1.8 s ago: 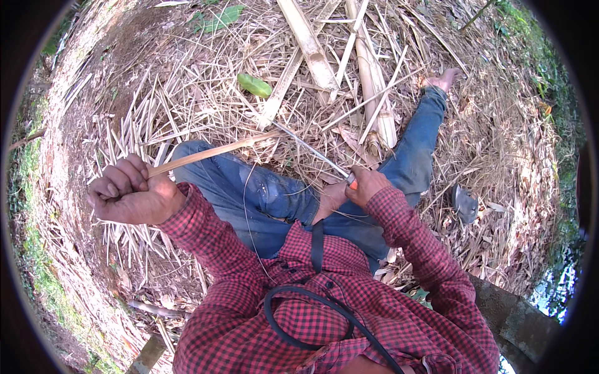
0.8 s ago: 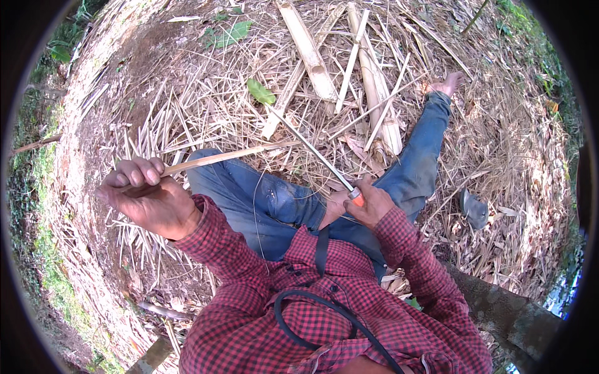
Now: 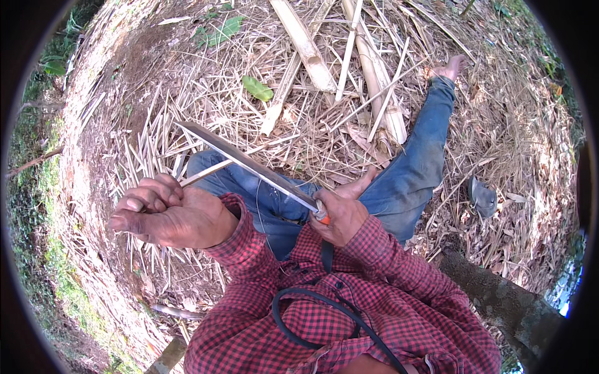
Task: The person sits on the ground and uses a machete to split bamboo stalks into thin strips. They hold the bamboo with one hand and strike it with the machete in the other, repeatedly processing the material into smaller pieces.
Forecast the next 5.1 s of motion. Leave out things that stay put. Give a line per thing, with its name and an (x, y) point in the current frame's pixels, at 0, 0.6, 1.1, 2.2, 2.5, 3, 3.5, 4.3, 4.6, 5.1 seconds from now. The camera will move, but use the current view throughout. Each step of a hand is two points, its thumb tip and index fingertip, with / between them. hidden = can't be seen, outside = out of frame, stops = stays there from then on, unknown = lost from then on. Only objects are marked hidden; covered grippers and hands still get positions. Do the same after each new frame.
machete with orange handle: (262, 173) (296, 163) (309, 163) (306, 158) (291, 163) (305, 165) (318, 164) (326, 168) (326, 164) (334, 157)
thin bamboo strip: (213, 168) (217, 162) (217, 161) (227, 147) (223, 149) (228, 145) (226, 146) (227, 151) (227, 147) (207, 130)
left hand: (113, 223)/(141, 201) (105, 213)/(131, 196) (103, 210)/(131, 196) (108, 194)/(144, 174) (108, 194)/(142, 173) (108, 194)/(143, 169) (108, 194)/(143, 168) (108, 192)/(142, 166) (109, 185)/(143, 162) (243, 149)/(220, 134)
right hand: (315, 213)/(319, 193) (329, 210)/(334, 190) (339, 200)/(344, 181) (344, 209)/(347, 187) (329, 219)/(332, 196) (337, 216)/(342, 197) (344, 212)/(350, 196) (352, 205)/(357, 191) (356, 198)/(363, 185) (356, 195)/(361, 184)

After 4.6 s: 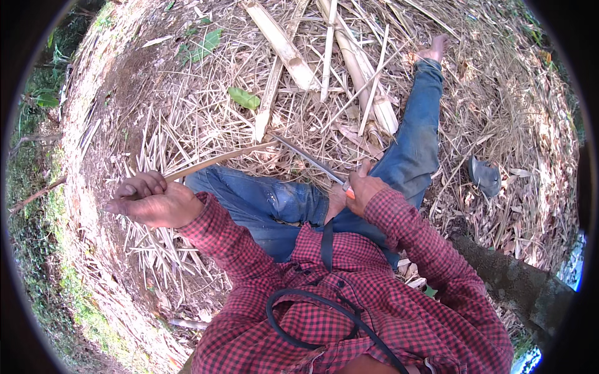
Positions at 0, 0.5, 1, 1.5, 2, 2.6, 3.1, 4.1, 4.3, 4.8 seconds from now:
machete with orange handle: (316, 164) (325, 155) (322, 159) (366, 104) (377, 95) (398, 70) (330, 113) (386, 53) (339, 126) (343, 106)
thin bamboo strip: (210, 163) (195, 147) (177, 135) (286, 71) (325, 68) (357, 120) (350, 98) (329, 115) (329, 101) (326, 131)
left hand: (107, 212)/(136, 187) (231, 160)/(209, 149) (200, 125)/(211, 120) (275, 135)/(290, 132) (309, 144)/(308, 132) (324, 182)/(330, 179) (316, 184)/(321, 197) (295, 216)/(305, 223) (292, 205)/(302, 214) (288, 220)/(299, 227)
right hand: (351, 194)/(356, 179) (351, 190)/(356, 179) (351, 191)/(357, 178) (359, 164)/(365, 155) (346, 141)/(355, 135) (360, 109)/(373, 103) (382, 153)/(388, 135) (429, 111)/(434, 93) (403, 148)/(401, 129) (407, 123)/(404, 101)

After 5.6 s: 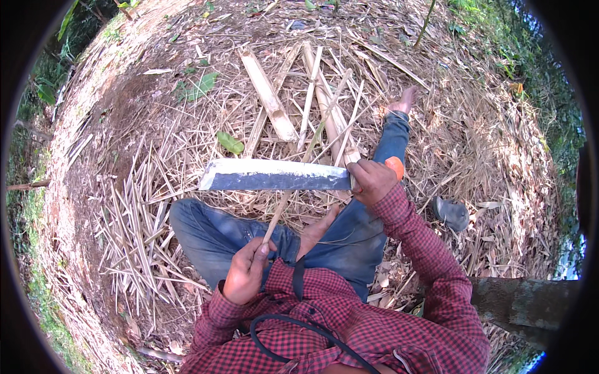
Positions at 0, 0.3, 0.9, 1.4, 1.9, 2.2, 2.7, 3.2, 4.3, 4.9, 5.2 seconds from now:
machete with orange handle: (295, 176) (329, 124) (337, 152) (351, 134) (325, 129) (293, 190) (334, 135) (291, 188) (364, 168) (371, 166) (366, 165)
thin bamboo strip: (307, 154) (304, 164) (251, 117) (258, 147) (286, 179) (293, 169) (291, 180) (289, 165) (108, 242) hidden hidden
left hand: (266, 246)/(273, 252) (262, 254)/(270, 261) (286, 175)/(299, 170) (263, 174)/(257, 150) (251, 217)/(248, 230) (259, 220)/(259, 234) (254, 242)/(256, 256) (256, 231)/(266, 244) (120, 256)/(122, 256) (306, 104)/(306, 100) (309, 116)/(302, 110)
right hand: (357, 186)/(353, 169) (381, 150)/(382, 134) (321, 202)/(328, 194) (345, 192)/(356, 182) (363, 177)/(368, 158) (345, 212)/(341, 194) (375, 172)/(375, 158) (350, 199)/(347, 184) (371, 202)/(374, 200) (373, 203)/(374, 202) (369, 206)/(371, 206)

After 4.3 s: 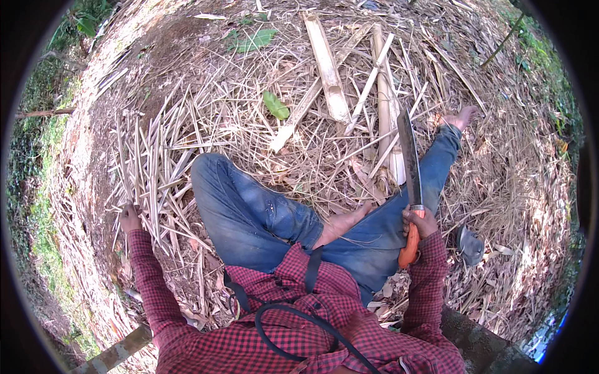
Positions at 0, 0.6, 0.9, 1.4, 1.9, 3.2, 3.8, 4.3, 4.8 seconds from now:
machete with orange handle: (412, 176) (419, 176) (414, 173) (414, 172) (408, 172) (413, 172) (413, 123) (299, 8) (289, 5)
long bamboo slat: (370, 82) (383, 75) (380, 76) (376, 85) (312, 88) (242, 45) (278, 48) (290, 56) (291, 58)
left hand: (133, 193)/(135, 192) (371, 89)/(371, 85) (369, 101)/(364, 93) (372, 94)/(375, 96) (322, 159)/(306, 139) (217, 21)/(219, 17) (282, 55)/(279, 46) (295, 69)/(290, 58) (296, 70)/(290, 60)
right hand: (407, 213)/(410, 211) (408, 215)/(409, 214) (404, 216)/(405, 216) (404, 214)/(406, 213) (401, 209)/(402, 210) (402, 209)/(404, 209) (396, 200)/(399, 190) (321, 109)/(333, 95) (318, 107)/(331, 95)

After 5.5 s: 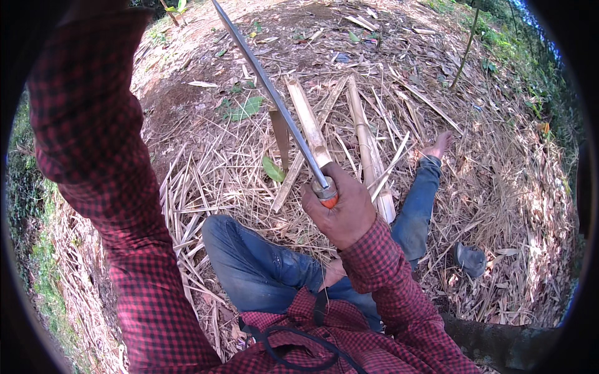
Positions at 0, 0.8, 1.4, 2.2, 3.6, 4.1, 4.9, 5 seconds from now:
machete with orange handle: (281, 108) (294, 147) (338, 80) (333, 177) (337, 161) (294, 124) (283, 184) (284, 192)
long bamboo slat: (282, 140) (283, 136) (304, 66) (322, 139) (291, 149) (291, 159) (279, 186) (277, 190)
left hand: outside (281, 85)/(275, 81) (249, 18)/(244, 45) (295, 137)/(292, 144) (282, 129)/(278, 117) (276, 146)/(271, 134) (245, 172)/(245, 164) (238, 178)/(234, 170)
right hand: (308, 187)/(323, 179) (321, 187)/(336, 175) (391, 127)/(391, 117) (361, 196)/(364, 187) (344, 214)/(348, 210) (314, 198)/(321, 188) (311, 239)/(318, 229) (309, 242)/(316, 234)

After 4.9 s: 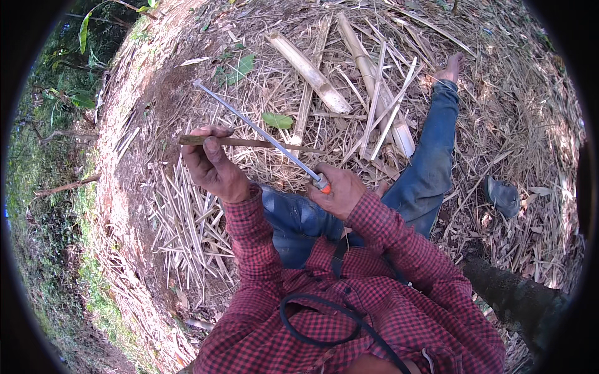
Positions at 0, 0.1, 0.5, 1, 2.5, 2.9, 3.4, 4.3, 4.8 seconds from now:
machete with orange handle: (268, 137) (272, 146) (258, 174) (295, 177) (346, 176) (362, 165) (292, 178) (295, 184) (327, 173)
long bamboo slat: (248, 143) (250, 148) (245, 165) (250, 164) (229, 174) (226, 170) (243, 176) (234, 178) (231, 176)
left hand: (207, 140)/(206, 132) (203, 149)/(200, 142) (195, 174)/(195, 165) (189, 181)/(188, 172) (145, 199)/(156, 186) (158, 192)/(168, 171) (173, 212)/(203, 206) (172, 213)/(196, 207) (172, 212)/(195, 205)
right hand: (310, 189)/(318, 177) (310, 194)/(318, 182) (314, 203)/(321, 189) (342, 208)/(349, 194) (362, 202)/(375, 197) (372, 200)/(381, 200) (334, 219)/(340, 203) (344, 214)/(349, 199) (365, 201)/(372, 189)

